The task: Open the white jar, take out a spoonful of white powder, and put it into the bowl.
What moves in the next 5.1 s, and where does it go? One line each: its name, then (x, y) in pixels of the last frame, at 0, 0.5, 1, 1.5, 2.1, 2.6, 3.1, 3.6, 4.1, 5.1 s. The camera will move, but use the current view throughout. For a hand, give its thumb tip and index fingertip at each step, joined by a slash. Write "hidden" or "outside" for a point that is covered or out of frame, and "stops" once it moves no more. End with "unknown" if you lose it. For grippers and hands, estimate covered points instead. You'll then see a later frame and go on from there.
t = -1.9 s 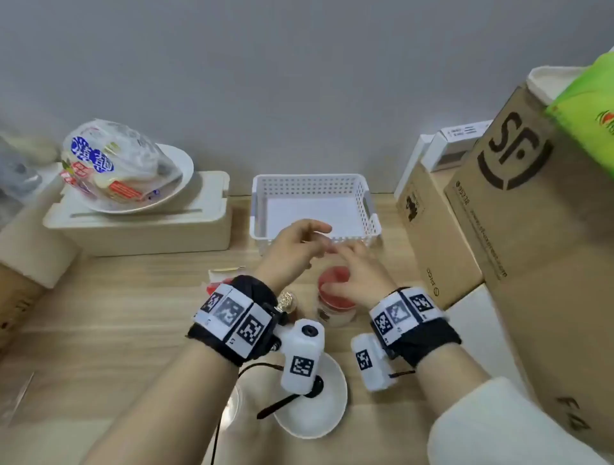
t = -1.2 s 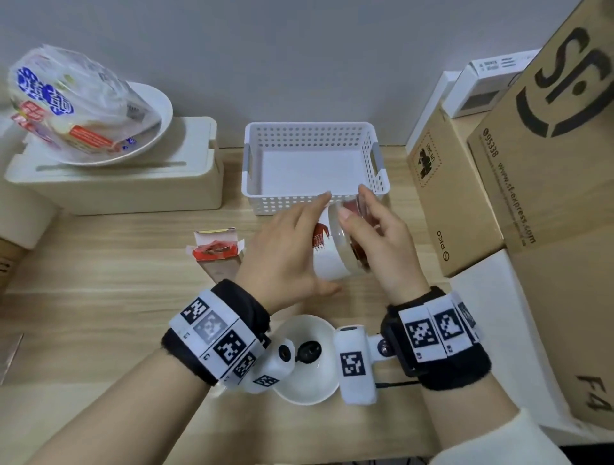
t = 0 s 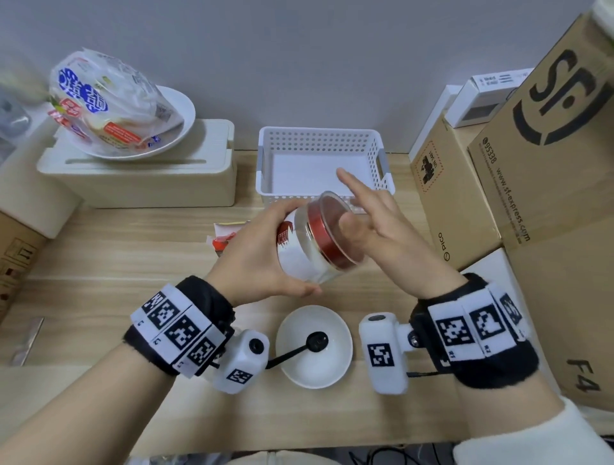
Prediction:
clear jar with white powder: (301, 245) (291, 257) (277, 261) (290, 267) (266, 301) (283, 264) (251, 248) (204, 269) (213, 272) (249, 292)
red jar lid: (335, 230) (324, 251) (303, 268) (331, 284) (309, 345) (305, 331) (383, 224) (378, 305) (347, 331) (347, 331)
black spoon: (298, 351) (298, 351) (298, 351) (298, 351) (298, 351) (298, 351) (298, 351) (298, 351) (287, 355) (290, 274)
left hand: (327, 293)/(311, 204) (317, 303)/(301, 207) (302, 309)/(292, 211) (316, 317)/(304, 217) (264, 342)/(308, 255) (312, 308)/(294, 209) (270, 300)/(242, 206) (235, 309)/(193, 233) (241, 312)/(203, 236) (269, 338)/(248, 243)
right hand: (343, 216)/(330, 166) (292, 235)/(302, 192) (295, 275)/(281, 205) (295, 259)/(302, 199) (328, 313)/(261, 244) (317, 291)/(287, 221) (354, 247)/(375, 149) (364, 318)/(392, 281) (282, 361)/(271, 345) (307, 269)/(302, 269)

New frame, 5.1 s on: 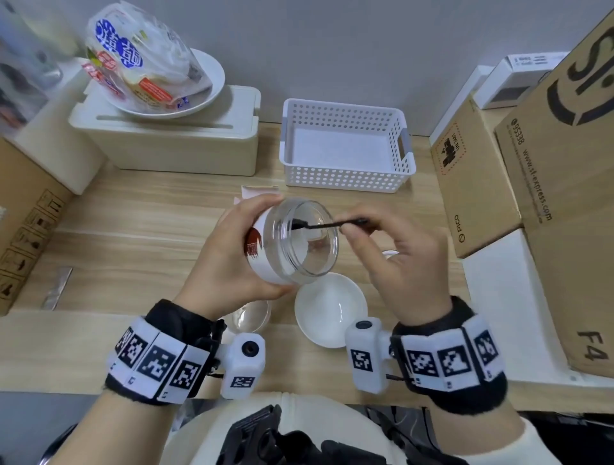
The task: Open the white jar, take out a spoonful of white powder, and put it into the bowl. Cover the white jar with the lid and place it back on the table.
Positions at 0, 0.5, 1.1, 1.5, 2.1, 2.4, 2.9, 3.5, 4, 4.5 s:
clear jar with white powder: (285, 243) (284, 239) (273, 244) (257, 252) (273, 256) (280, 257) (305, 244) (302, 262) (310, 216) (306, 212)
red jar lid: (390, 254) (390, 254) (390, 254) (390, 254) (396, 273) (394, 271) (400, 239) (357, 216) (354, 176) (348, 171)
black spoon: (329, 224) (330, 244) (363, 237) (358, 296) (344, 311) stops
left hand: (299, 288)/(284, 199) (297, 287)/(281, 200) (287, 290)/(273, 198) (269, 301)/(250, 218) (285, 308)/(265, 219) (292, 310)/(277, 218) (315, 299)/(305, 204) (306, 300)/(342, 219) (339, 269)/(322, 168) (336, 267)/(333, 163)
right hand: (345, 221)/(340, 220) (355, 229)/(349, 227) (411, 231)/(396, 228) (381, 298)/(372, 292) (387, 288)/(410, 265) (372, 289)/(407, 250) (356, 287)/(369, 184) (331, 249)/(313, 159) (330, 206)/(350, 124) (312, 194)/(350, 128)

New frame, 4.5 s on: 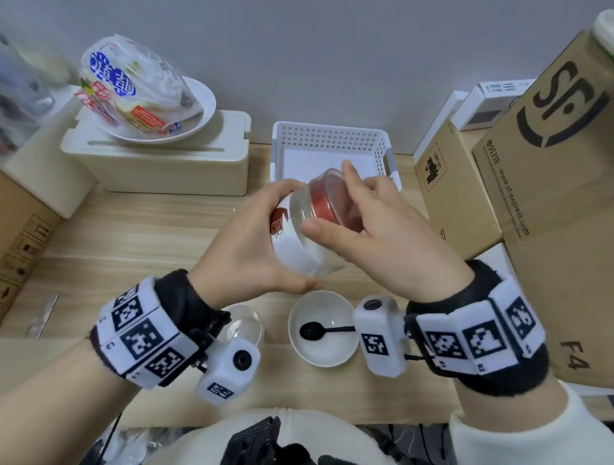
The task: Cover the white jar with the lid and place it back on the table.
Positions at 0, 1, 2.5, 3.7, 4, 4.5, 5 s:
clear jar with white powder: (297, 236) (282, 250) (301, 260) (299, 269) (307, 248) (367, 229) (351, 260)
red jar lid: (336, 204) (318, 247) (353, 254) (347, 265) (350, 235) (390, 203) (363, 241)
left hand: (328, 288)/(322, 189) (307, 306)/(297, 199) (317, 319)/(332, 215) (315, 319)/(338, 219) (329, 300)/(339, 206) (320, 236)/(314, 190) (300, 257)/(308, 245)
right hand: (303, 221)/(337, 155) (315, 271)/(302, 186) (334, 282)/(329, 185) (330, 328)/(307, 209) (326, 255)/(327, 180) (369, 220)/(380, 175) (347, 262)/(353, 222)

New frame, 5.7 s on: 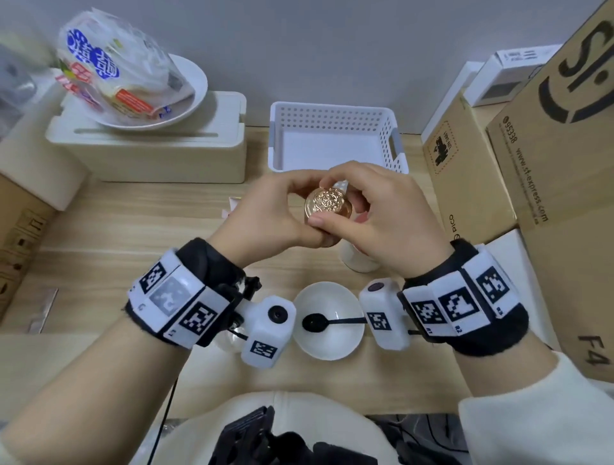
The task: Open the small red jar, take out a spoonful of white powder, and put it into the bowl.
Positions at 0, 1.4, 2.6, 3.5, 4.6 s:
black spoon: (340, 321) (340, 321) (334, 302) (330, 258) (372, 250)
small red jar: (324, 217) (295, 250) (278, 249) (301, 263) (289, 264)
ornate gold cap: (327, 203) (403, 291) hidden (377, 312) (377, 312)
left hand: (337, 241)/(344, 197) (326, 282)/(313, 245) (310, 275)/(295, 241) (324, 296)/(320, 248) (311, 296)/(305, 252)
right hand: (310, 215)/(321, 188) (410, 282)/(403, 288) (330, 294)/(327, 302) (332, 252)/(326, 262) (406, 228)/(399, 243)

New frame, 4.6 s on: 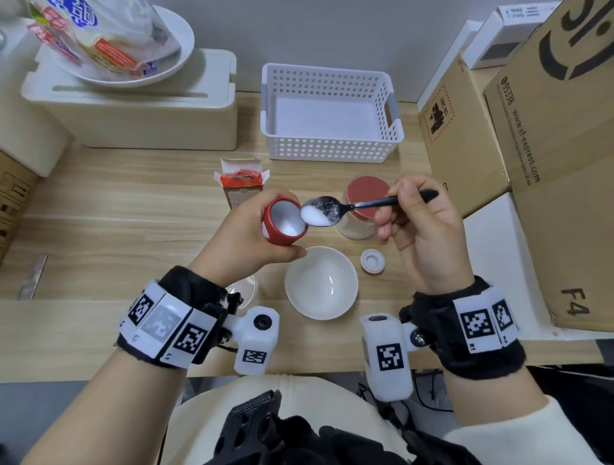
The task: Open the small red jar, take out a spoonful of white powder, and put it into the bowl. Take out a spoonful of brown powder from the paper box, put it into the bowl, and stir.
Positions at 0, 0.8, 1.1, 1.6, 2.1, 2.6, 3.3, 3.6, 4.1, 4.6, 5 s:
black spoon: (367, 204) (333, 280) (333, 280) (333, 280) (333, 280) (333, 280) (333, 280) (333, 280) (333, 280) (333, 282) (316, 272)
small red jar: (284, 221) (265, 229) (267, 228) (299, 222) (294, 216) (291, 224) (285, 194) (305, 197) (308, 222) stops
ornate gold cap: (372, 261) (371, 261) (375, 260) (336, 211) (321, 189) (305, 210) (300, 175) (317, 181) (311, 209) stops
open paper box with red liner: (242, 184) (242, 184) (242, 184) (242, 184) (242, 184) (242, 184) (242, 184) (242, 184) (246, 191) (242, 171) (271, 197)
left hand: (306, 253)/(300, 209) (292, 258)/(282, 215) (294, 259)/(284, 214) (317, 253)/(315, 209) (313, 247)/(309, 200) (311, 251)/(314, 205) (313, 228)/(303, 169) (211, 173)/(193, 132) (244, 203)/(244, 188) (245, 184)/(242, 166) (271, 213)/(271, 196)
right hand: (402, 180)/(395, 195) (374, 254)/(377, 242) (368, 272)/(371, 253) (323, 234)/(321, 181) (313, 204)/(324, 167) (296, 218)/(298, 200) (286, 181)/(293, 168) (308, 185)/(313, 173) (306, 203)/(306, 185) (348, 283)/(358, 268) (314, 267)/(313, 261)

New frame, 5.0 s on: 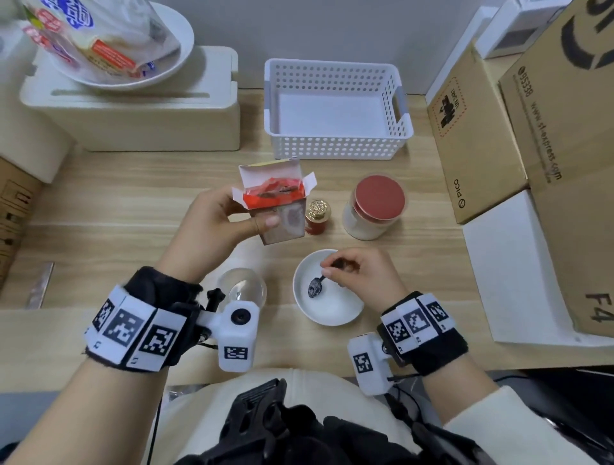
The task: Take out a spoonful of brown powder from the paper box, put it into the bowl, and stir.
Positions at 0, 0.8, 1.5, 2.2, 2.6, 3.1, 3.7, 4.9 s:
black spoon: (324, 276) (398, 230) (332, 227) (363, 220) (368, 218) (371, 208) (378, 262) (363, 290)
open paper box with red liner: (277, 203) (281, 214) (295, 225) (301, 225) (300, 228) (294, 232) (268, 210) (260, 213)
left hand: (278, 220)/(277, 203) (283, 237)/(286, 215) (299, 248)/(298, 232) (304, 253)/(301, 240) (299, 254)/(297, 242) (298, 251)/(299, 238) (273, 227)/(272, 206) (246, 233)/(228, 185)
right hand: (323, 272)/(322, 266) (427, 212)/(416, 216) (348, 227)/(336, 224) (378, 205)/(361, 202) (404, 196)/(383, 201) (411, 196)/(391, 198) (402, 253)/(391, 256) (378, 294)/(367, 287)

